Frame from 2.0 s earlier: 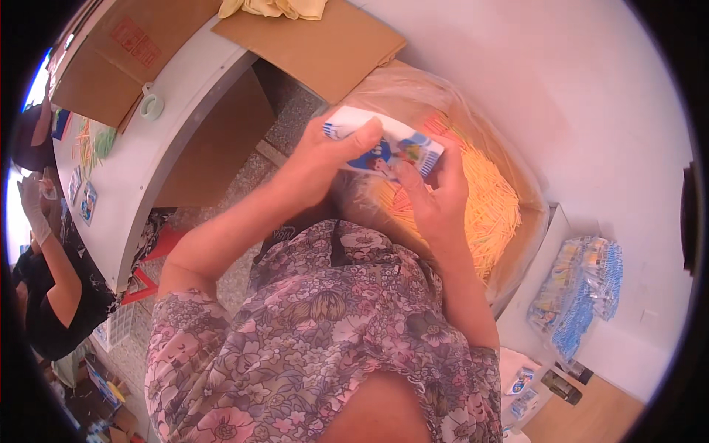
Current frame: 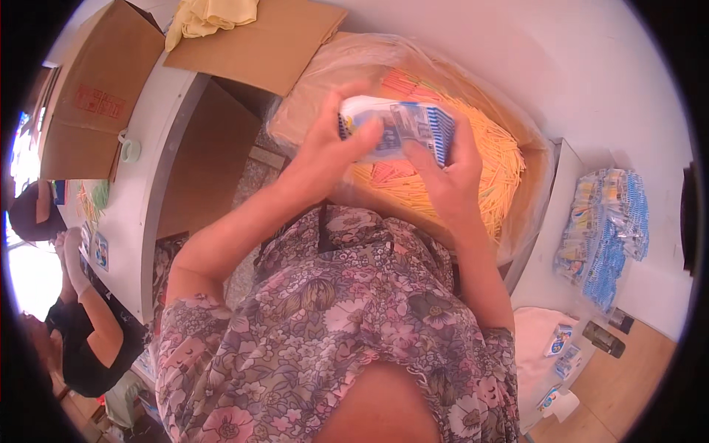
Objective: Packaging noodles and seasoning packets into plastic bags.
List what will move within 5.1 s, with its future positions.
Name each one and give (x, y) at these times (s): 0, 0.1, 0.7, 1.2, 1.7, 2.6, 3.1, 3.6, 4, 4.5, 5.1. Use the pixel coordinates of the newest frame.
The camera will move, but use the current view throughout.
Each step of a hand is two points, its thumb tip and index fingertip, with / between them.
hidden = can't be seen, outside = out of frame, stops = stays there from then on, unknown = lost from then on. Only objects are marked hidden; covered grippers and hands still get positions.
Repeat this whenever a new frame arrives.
stack of blue-and-white plastic bags: (397, 130) (401, 136) (465, 142) (467, 179) (489, 161) (494, 166) stops
blue-and-white plastic bag: hidden hidden hidden hidden hidden (494, 165) (434, 79) (402, 100) (385, 126) (400, 175) (409, 201)
bunch of yellow noodle sticks: hidden hidden hidden hidden hidden hidden hidden hidden hidden (440, 139) (452, 149)
left hand: (396, 133)/(383, 109) (396, 126)/(383, 110) (474, 105)/(452, 90) (458, 164)/(451, 159) (479, 135)/(478, 130) (497, 153)/(491, 155) (416, 72)/(415, 74) (380, 99)/(378, 99) (362, 115)/(360, 117) (395, 164)/(387, 166) (407, 194)/(402, 188)
right hand: (414, 137)/(425, 111) (415, 133)/(431, 110) (505, 97)/(465, 98) (486, 211)/(496, 196) (472, 220)/(481, 210) (512, 164)/(508, 172) (404, 153)/(408, 143) (401, 149)/(401, 146) (406, 146)/(413, 146) (437, 131)/(422, 142) (431, 172)/(433, 169)

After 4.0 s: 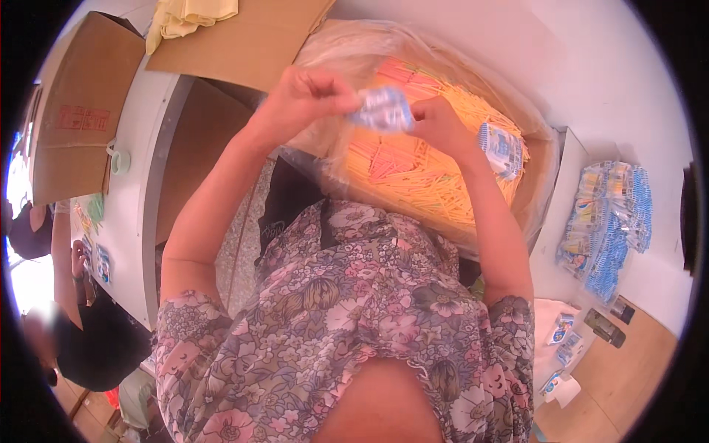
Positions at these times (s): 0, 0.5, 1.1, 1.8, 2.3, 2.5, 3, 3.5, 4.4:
blue-and-white plastic bag: (381, 110) (399, 160) (411, 187) (462, 200) (467, 201) (471, 166) (468, 170) (477, 180) (539, 343)
bunch of yellow noodle sticks: hidden (440, 120) (453, 131) (470, 145) (484, 150) (512, 178) (510, 222) (505, 179) (537, 341)
left hand: (356, 99)/(354, 102) (394, 148)/(385, 151) (407, 179)/(402, 174) (459, 188)/(456, 186) (460, 183)/(456, 176) (461, 159)/(460, 164) (451, 164)/(452, 161) (457, 174)/(461, 173) (477, 127)/(479, 104)
right hand: (405, 128)/(412, 128) (437, 112)/(421, 124) (432, 156)/(434, 152) (472, 142)/(463, 114) (469, 134)/(474, 136) (521, 153)/(517, 158) (520, 176)/(517, 192) (507, 151)/(508, 163) (546, 338)/(549, 337)

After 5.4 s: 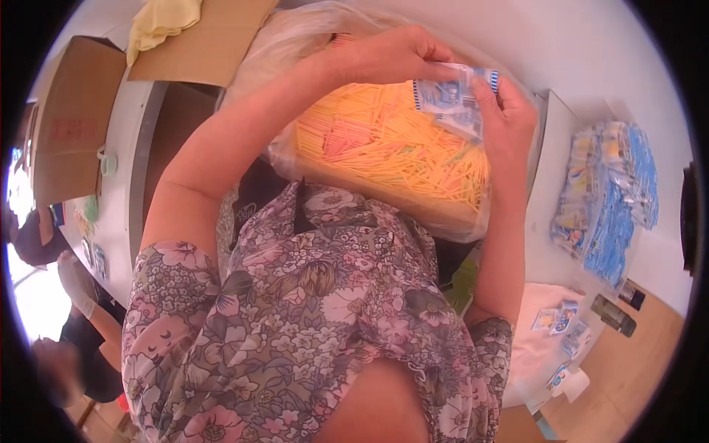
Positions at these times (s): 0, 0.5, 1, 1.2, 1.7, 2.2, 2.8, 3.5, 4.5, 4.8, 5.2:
blue-and-white plastic bag: (454, 90) (367, 44) (367, 66) (360, 67) (404, 90) (458, 124) (477, 129) (559, 301) (569, 312) (573, 317) (573, 317)
bunch of yellow noodle sticks: hidden hidden hidden hidden (463, 105) (496, 132) (498, 131) (549, 300) hidden hidden hidden
blue-and-white plastic bag: hidden hidden hidden hidden hidden hidden hidden hidden (468, 113) (473, 114) (455, 61)
left hand: (451, 82)/(456, 80) (354, 47)/(353, 47) (349, 69)/(349, 68) (341, 70)/(342, 70) (387, 96)/(389, 95) (435, 128)/(440, 124) (449, 131)/(454, 130) (468, 135)/(470, 128) (472, 105)/(467, 99) (475, 102)/(473, 94) (443, 59)/(435, 54)
right hand: (473, 82)/(473, 90) (387, 104)/(387, 102) (383, 112)/(382, 114) (391, 112)/(391, 112) (460, 105)/(460, 106) (502, 125)/(494, 120) (494, 142)/(500, 117) (562, 305)/(576, 304) (557, 283)/(564, 281) (496, 133)/(505, 126) (467, 89)/(467, 90)

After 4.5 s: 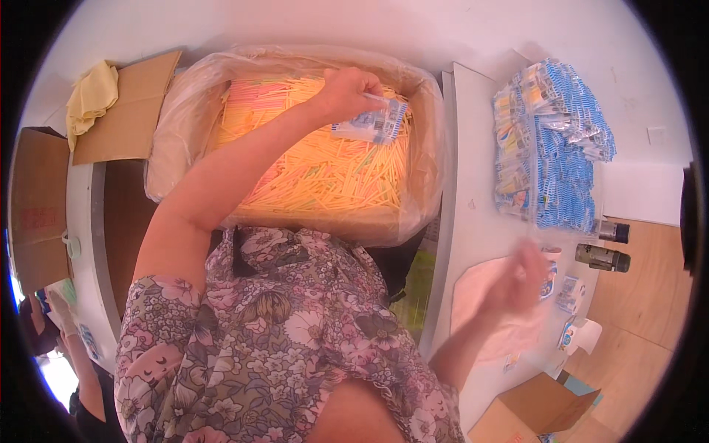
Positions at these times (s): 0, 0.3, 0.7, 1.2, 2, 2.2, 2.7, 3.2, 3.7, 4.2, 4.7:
blue-and-white plastic bag: (379, 115) (382, 114) (349, 70) (233, 81) (224, 101) (230, 106) (281, 122) (356, 131) (367, 136) (380, 143) (388, 150)
bunch of yellow and pink noodle sticks: hidden hidden hidden hidden hidden hidden (345, 82) (410, 118) (427, 119) (435, 136) (427, 136)
left hand: (381, 106)/(375, 101) (382, 102)/(378, 95) (335, 72)/(328, 70) (224, 82)/(236, 76) (209, 110)/(222, 106) (213, 114)/(224, 112) (262, 124)/(267, 124) (337, 134)/(339, 135) (350, 137)/(355, 139) (358, 148)/(360, 143) (372, 155)/(374, 151)
right hand: (516, 249)/(522, 245) (408, 126)/(416, 115) (367, 94)/(368, 94) (311, 109)/(316, 110) (266, 105)/(260, 98) (266, 112)/(261, 104) (333, 91)/(340, 99) (400, 118)/(394, 115) (419, 121)/(412, 119) (430, 134)/(422, 130) (417, 136)/(419, 133)

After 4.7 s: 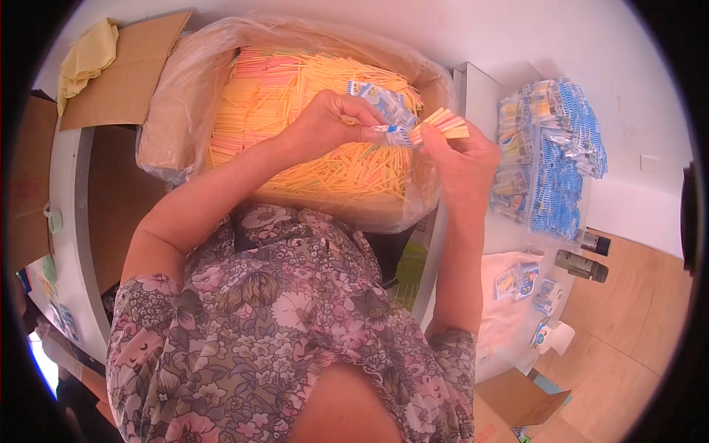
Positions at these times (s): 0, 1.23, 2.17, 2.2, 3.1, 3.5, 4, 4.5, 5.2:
blue-and-white plastic bag: (393, 135) (406, 193) (399, 158) (398, 158) (400, 159) (404, 150) (453, 231) (509, 280) (515, 276)
bunch of yellow and pink noodle sticks: (438, 127) (420, 144) (453, 180) (449, 180) (433, 165) (437, 144) (448, 230) (506, 280) hidden
blue-and-white plastic bag: hidden hidden hidden hidden hidden hidden hidden (384, 99) (261, 54)
left hand: (376, 138)/(379, 134) (392, 178)/(396, 174) (379, 149)/(380, 150) (377, 153)/(379, 153) (377, 149)/(383, 146) (383, 145)/(388, 145) (402, 155)/(403, 152) (381, 101)/(382, 86) (257, 56)/(258, 53)
right hand: (428, 126)/(429, 124) (407, 147)/(413, 136) (461, 147)/(464, 160) (457, 148)/(461, 161) (435, 129)/(441, 145) (427, 123)/(432, 137) (459, 231)/(470, 216) (524, 274)/(533, 276) (282, 94)/(286, 93)

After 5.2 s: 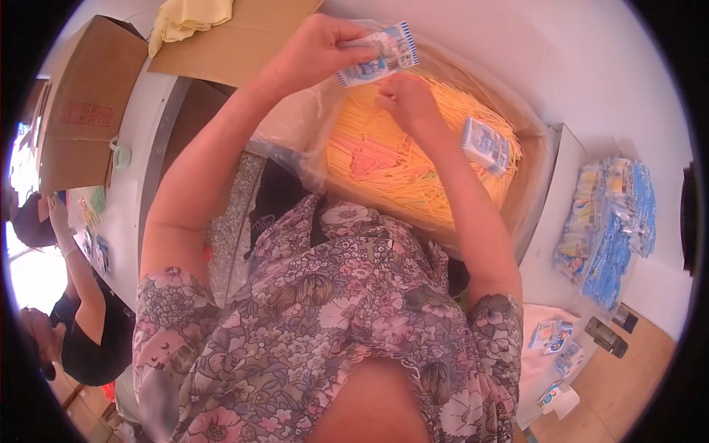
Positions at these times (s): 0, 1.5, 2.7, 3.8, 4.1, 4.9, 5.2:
blue-and-white plastic bag: (377, 54) (440, 164) (464, 154) (468, 149) (469, 155) (551, 338) (542, 336)
bunch of yellow noodle sticks: hidden (453, 121) (503, 158) (511, 190) (502, 156) (549, 337) (540, 336)
left hand: (372, 55)/(372, 52) (430, 151)/(432, 147) (448, 147)/(453, 147) (442, 143)/(449, 140) (448, 149)/(455, 149) (464, 133)/(473, 118) (462, 133)/(475, 114)
right hand: (384, 99)/(388, 99) (431, 115)/(441, 113) (503, 121)/(508, 138) (512, 151)/(511, 170) (498, 121)/(501, 140) (560, 335)/(571, 329) (550, 330)/(558, 328)

